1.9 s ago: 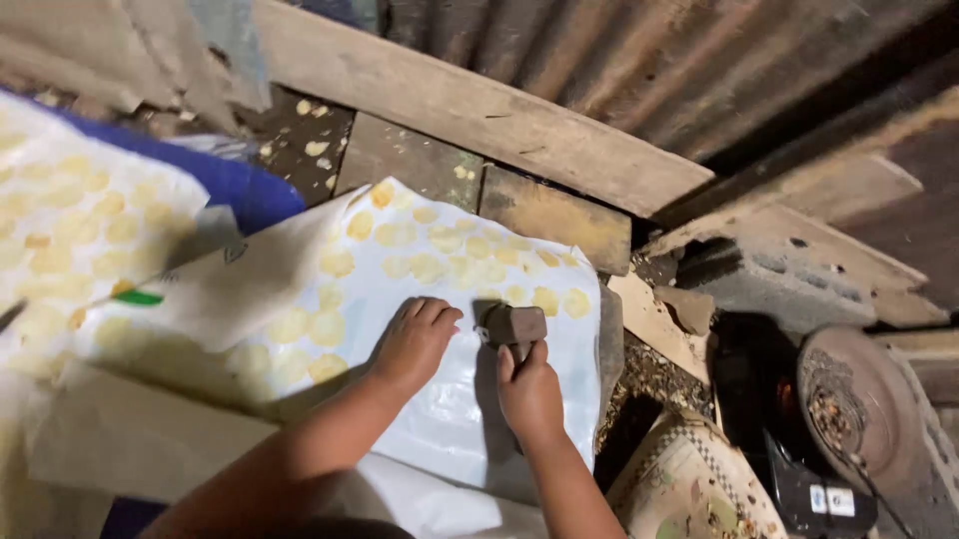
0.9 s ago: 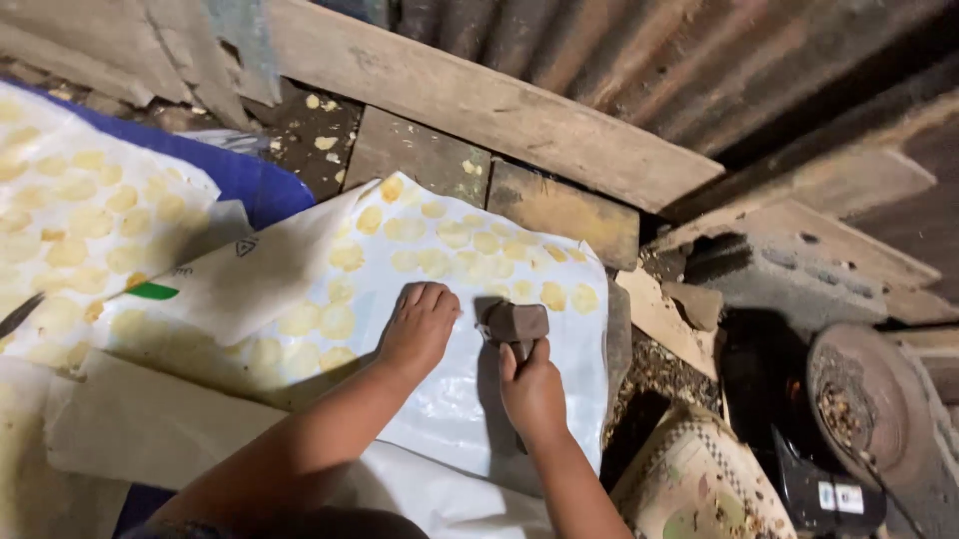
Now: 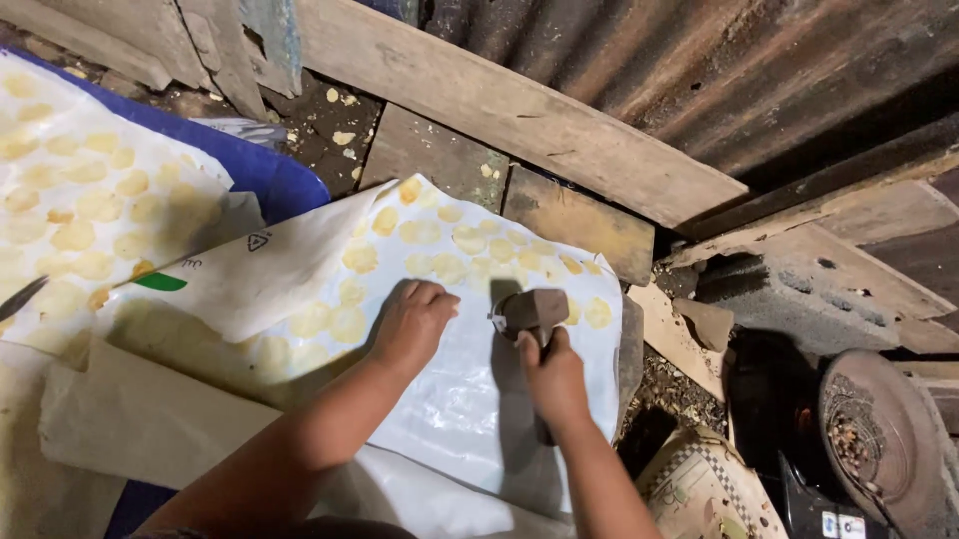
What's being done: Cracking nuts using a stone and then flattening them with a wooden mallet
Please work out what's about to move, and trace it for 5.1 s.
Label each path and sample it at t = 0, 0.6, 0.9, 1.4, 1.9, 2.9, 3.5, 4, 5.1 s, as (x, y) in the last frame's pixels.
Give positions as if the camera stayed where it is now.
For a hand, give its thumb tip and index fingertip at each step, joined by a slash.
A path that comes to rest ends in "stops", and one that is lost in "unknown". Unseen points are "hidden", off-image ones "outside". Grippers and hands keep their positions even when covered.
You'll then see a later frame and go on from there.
wooden-handled mallet: (538, 332) (511, 323) (516, 323) (520, 323) (526, 300) (499, 287) (466, 306) (517, 423) (489, 414)
white plastic sheet with flattened yellow chips: (435, 322) (435, 322) (435, 322) (435, 322) (435, 322) (435, 322) (435, 322) (411, 319) (443, 296)
left hand: (455, 313)/(457, 305) (440, 310)/(444, 307) (440, 307)/(450, 300) (458, 289)/(469, 290) (433, 318)/(441, 307) (397, 308)/(407, 276) (392, 311)/(405, 278) (386, 293)/(365, 258) outside/(531, 536)
right hand: (522, 339)/(542, 346) (494, 332)/(517, 339) (495, 327)/(520, 335) (503, 327)/(513, 340) (502, 305)/(529, 313) (472, 296)/(500, 303) (447, 314)/(471, 319) (497, 434)/(521, 447) outside

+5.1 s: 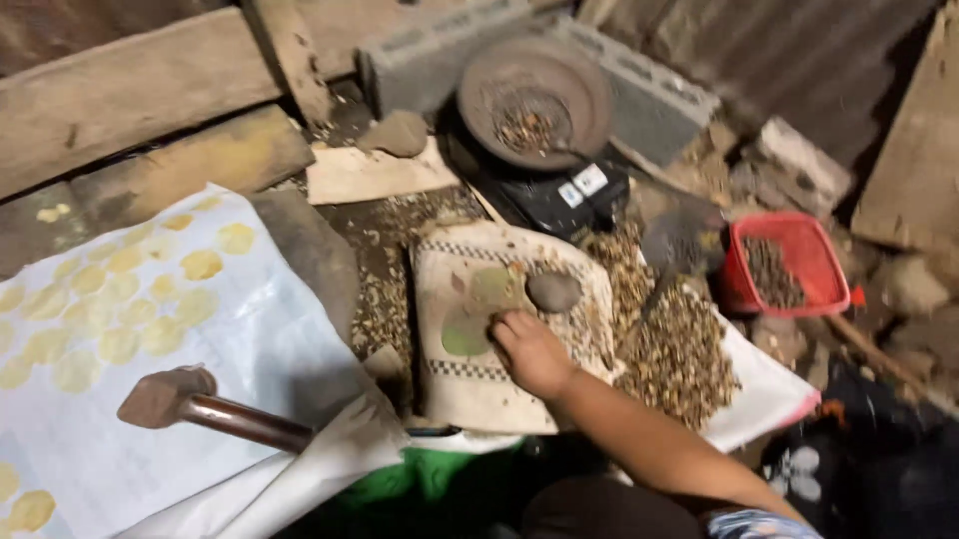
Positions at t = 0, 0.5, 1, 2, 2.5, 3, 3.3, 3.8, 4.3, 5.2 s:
round dark grey stone: (553, 290) (553, 290) (553, 290) (553, 290) (553, 290) (553, 290) (562, 294) (579, 301) (534, 297) (526, 293)
handful of nuts: hidden hidden hidden hidden hidden (541, 116) (487, 274) hidden hidden hidden
right hand: (489, 351)/(493, 332) (710, 228)/(725, 219) (654, 195)/(660, 202) (640, 167)/(647, 173) (510, 105)/(529, 104) (547, 84)/(532, 95) (504, 237)/(501, 240) (571, 298)/(578, 282) (539, 313)/(530, 281) (529, 303)/(531, 273)

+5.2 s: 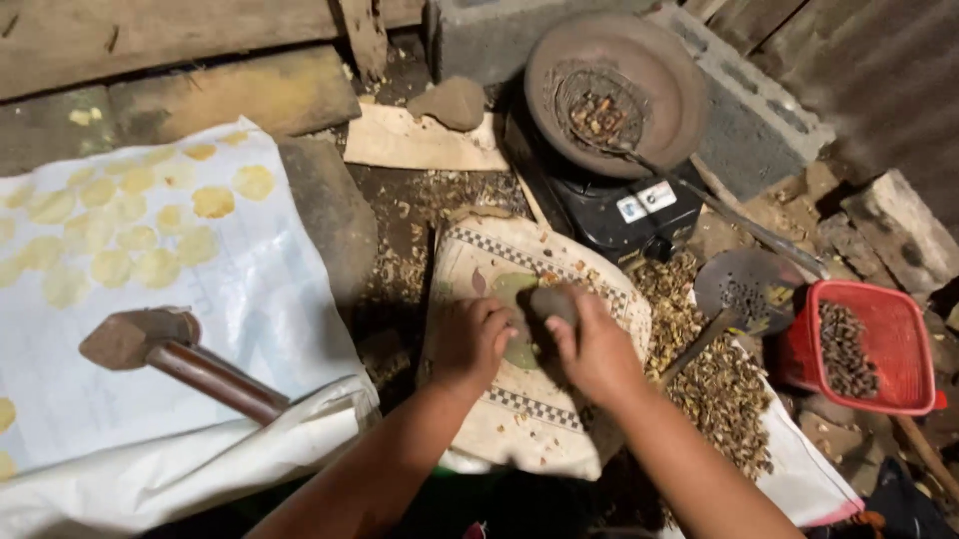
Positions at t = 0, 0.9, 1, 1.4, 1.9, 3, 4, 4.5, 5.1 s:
round dark grey stone: (551, 307) (538, 303) (535, 297) (524, 299) (516, 308) (537, 319) (509, 307) (531, 295) (510, 299)
left hand: (514, 329)/(512, 317) (499, 323)/(494, 313) (501, 320)/(495, 312) (503, 324)/(496, 299) (493, 310)/(492, 306) (505, 315)/(502, 304) (484, 300)/(484, 284) (505, 317)/(498, 307) (476, 304)/(485, 267)
right hand: (552, 321)/(563, 286) (534, 324)/(546, 292) (537, 320)/(547, 291) (525, 320)/(539, 288) (522, 332)/(527, 298) (541, 343)/(546, 305) (507, 320)/(509, 294) (536, 316)/(544, 281) (514, 326)/(525, 298)

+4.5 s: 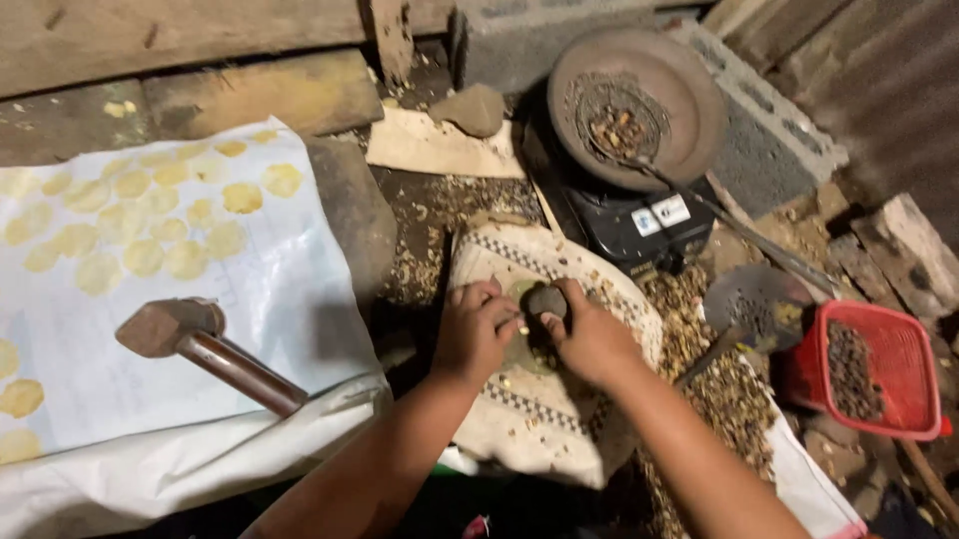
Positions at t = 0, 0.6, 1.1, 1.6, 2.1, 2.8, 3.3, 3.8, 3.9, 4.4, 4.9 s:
round dark grey stone: (545, 304) (525, 307) (520, 287) (517, 300) (522, 280) (520, 285) (550, 289) (568, 287) stops
left hand: (518, 324)/(512, 314) (490, 311)/(501, 275) (492, 317)/(486, 279) (496, 317)/(493, 279) (506, 326)/(501, 288) (504, 316)/(490, 299) (486, 320)/(493, 306) (486, 364)/(494, 350) (503, 387)/(511, 374) (504, 361)/(510, 354) (507, 345)/(495, 355)
right hand: (551, 324)/(558, 290) (529, 333)/(539, 306) (522, 304)/(531, 265) (523, 326)/(516, 286) (534, 303)/(534, 264) (525, 298)/(538, 275) (542, 298)/(538, 283) (538, 334)/(549, 324) (561, 349)/(571, 342) (593, 360)/(584, 355) (576, 349)/(570, 344)

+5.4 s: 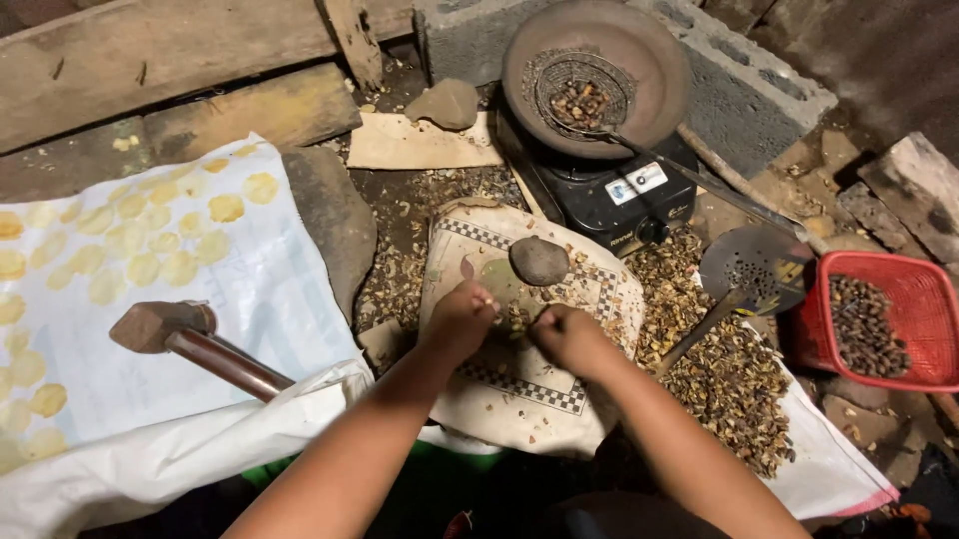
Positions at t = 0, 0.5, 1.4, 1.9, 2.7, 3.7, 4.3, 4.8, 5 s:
wooden-handled mallet: (192, 344) (192, 344) (192, 344) (192, 344) (192, 344) (192, 344) (178, 317) (75, 277) (60, 279)
handful of nuts: (489, 307) (490, 347) (452, 317) (451, 324) (451, 339) (139, 193) hidden hidden hidden
left hand: (500, 307)/(487, 307) (502, 320)/(510, 329) (445, 286)/(460, 292) (455, 292)/(460, 304) (451, 308)/(460, 309) (174, 134)/(209, 137) (39, 322)/(33, 311) (77, 311)/(76, 313) (93, 329)/(93, 319)
right hand: (532, 340)/(535, 339) (510, 309)/(505, 307) (529, 309)/(534, 327) (519, 342)/(512, 338) (505, 356)/(515, 358) (345, 260)/(344, 237) (175, 340)/(186, 314) (59, 302)/(90, 288) (48, 298)/(71, 310)

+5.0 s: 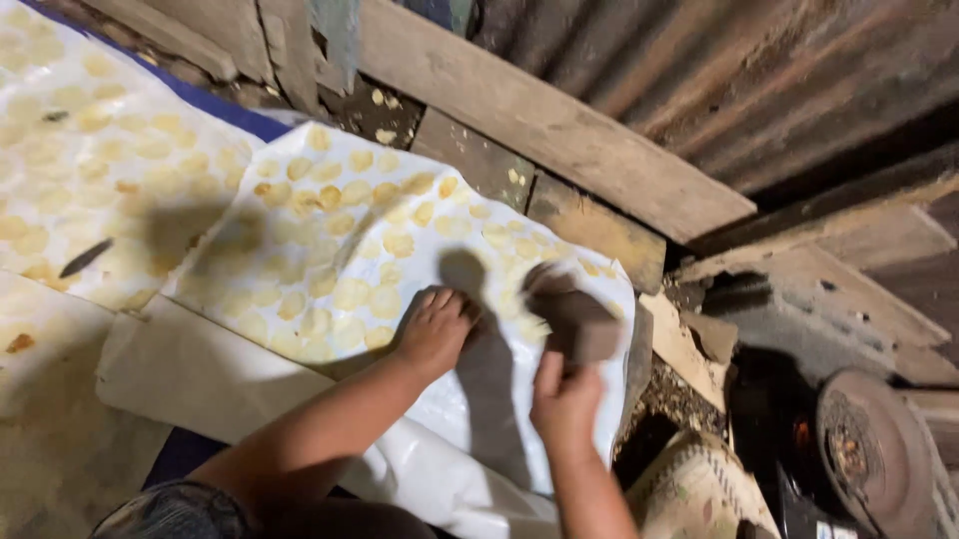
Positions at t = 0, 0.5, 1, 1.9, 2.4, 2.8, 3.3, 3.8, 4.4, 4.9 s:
wooden-handled mallet: (574, 349) (507, 351) (499, 344) (558, 311) (591, 298) (516, 314) (519, 323) (513, 309) (544, 283) (503, 282)
left hand: (459, 330)/(462, 321) (440, 322)/(446, 317) (449, 331)/(448, 296) (467, 306)/(466, 294) (483, 291)/(488, 284) (449, 305)/(452, 296) (456, 298)/(461, 289) (455, 366)/(450, 347) (468, 268)/(469, 269) (397, 295)/(405, 285)
right hand: (553, 352)/(550, 367) (495, 356)/(515, 357) (488, 350)/(513, 346) (541, 316)/(561, 322) (567, 297)/(583, 310) (501, 324)/(525, 324) (505, 327)/(517, 337) (495, 311)/(517, 317) (529, 285)/(540, 303) (490, 289)/(513, 295)

